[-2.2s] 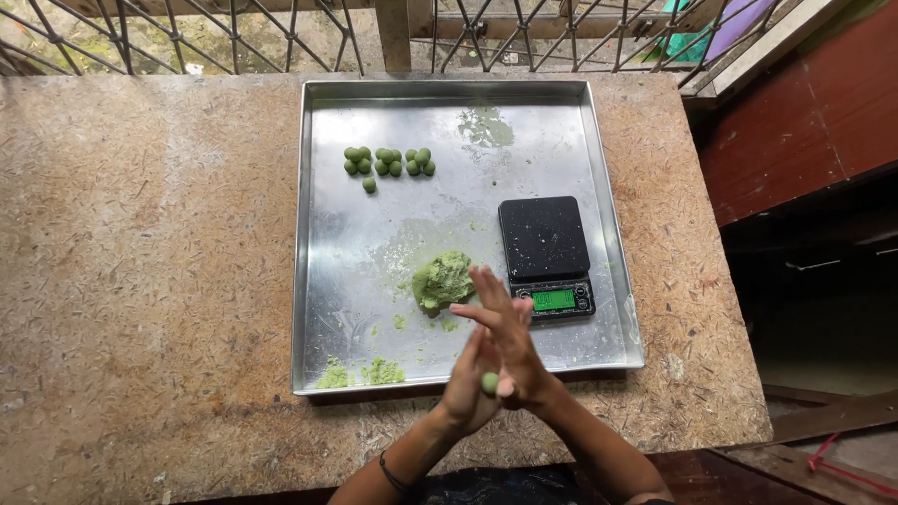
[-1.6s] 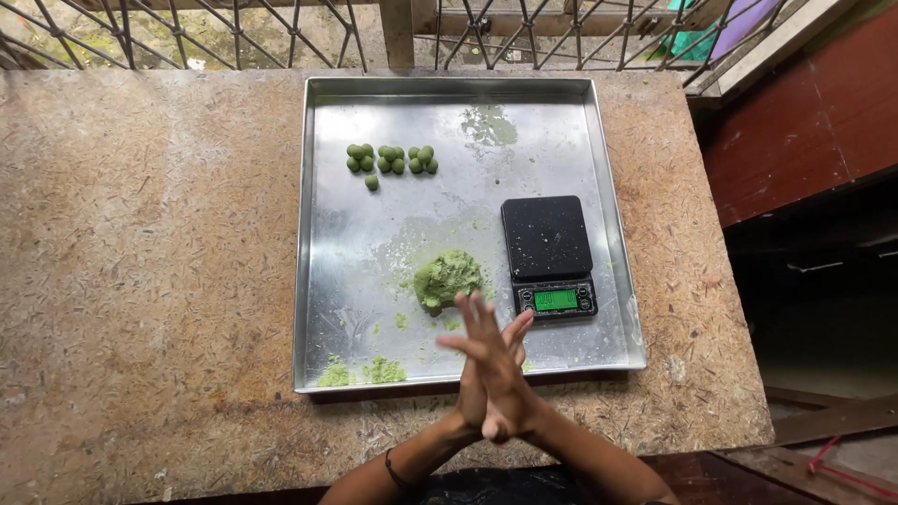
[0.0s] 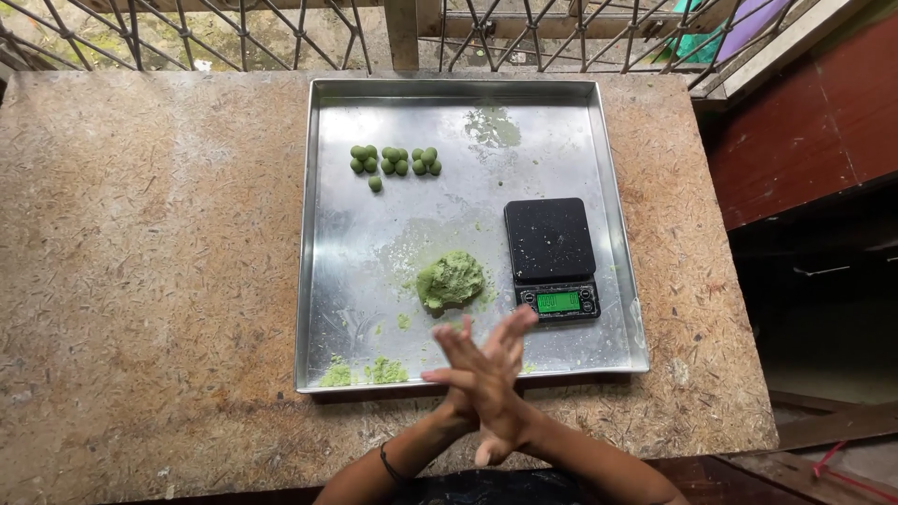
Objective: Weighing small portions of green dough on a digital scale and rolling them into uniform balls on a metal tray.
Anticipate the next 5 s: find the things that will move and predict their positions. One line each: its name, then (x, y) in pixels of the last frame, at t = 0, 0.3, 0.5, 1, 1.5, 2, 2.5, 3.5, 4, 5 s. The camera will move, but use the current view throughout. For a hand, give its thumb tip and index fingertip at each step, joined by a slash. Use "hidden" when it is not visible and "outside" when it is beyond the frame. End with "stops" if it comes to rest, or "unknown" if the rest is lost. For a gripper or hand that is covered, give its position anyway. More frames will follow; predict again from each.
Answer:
small green dough ball: hidden hidden hidden (444, 341) (456, 291) (401, 205) (392, 198) (389, 186) stops
left hand: (458, 375)/(501, 305) (448, 341)/(529, 311) (455, 433)/(455, 325) (427, 288)/(450, 272) (450, 298)/(455, 281) (388, 207)/(376, 180) (372, 193)/(373, 182) (380, 200)/(370, 175) (457, 302)/(447, 251) (452, 305)/(440, 248)
right hand: (479, 461)/(428, 367) (445, 448)/(421, 376) (450, 398)/(439, 345) (437, 355)/(435, 328) (445, 294)/(444, 282) (396, 204)/(399, 203) (385, 207)/(385, 189) (400, 205)/(400, 187) (475, 283)/(474, 263) (456, 287)/(456, 259)

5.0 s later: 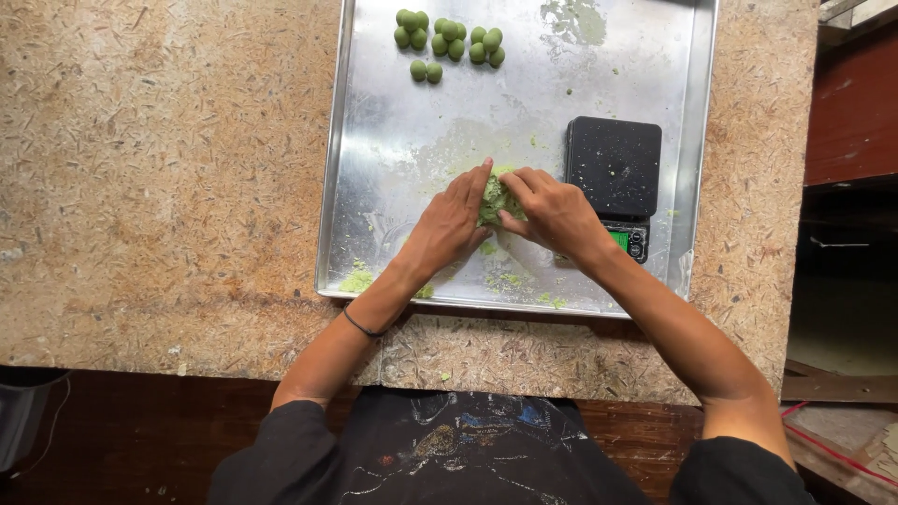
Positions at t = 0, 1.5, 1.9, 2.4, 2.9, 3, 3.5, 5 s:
small rough piece of green dough: hidden hidden hidden hidden (620, 160) (627, 165) (608, 185) (608, 185)
right hand: (499, 210)/(505, 178) (512, 197)/(508, 174) (506, 192)/(509, 182) (519, 187)/(520, 187) (621, 165)/(624, 153) (624, 168)/(632, 151) (524, 227)/(524, 231) (524, 197)/(525, 191)

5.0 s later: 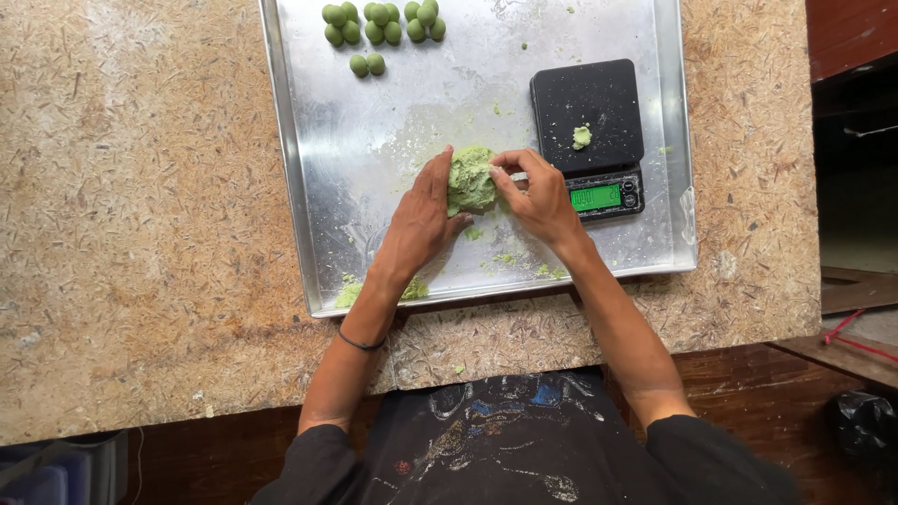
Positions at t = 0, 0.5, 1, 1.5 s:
left hand: (471, 216)/(451, 146) (471, 218)/(451, 147) (475, 217)/(451, 148) (476, 212)/(465, 174)
right hand: (494, 172)/(494, 165) (587, 131)/(589, 130) (588, 142)/(585, 118) (468, 172)/(463, 158)

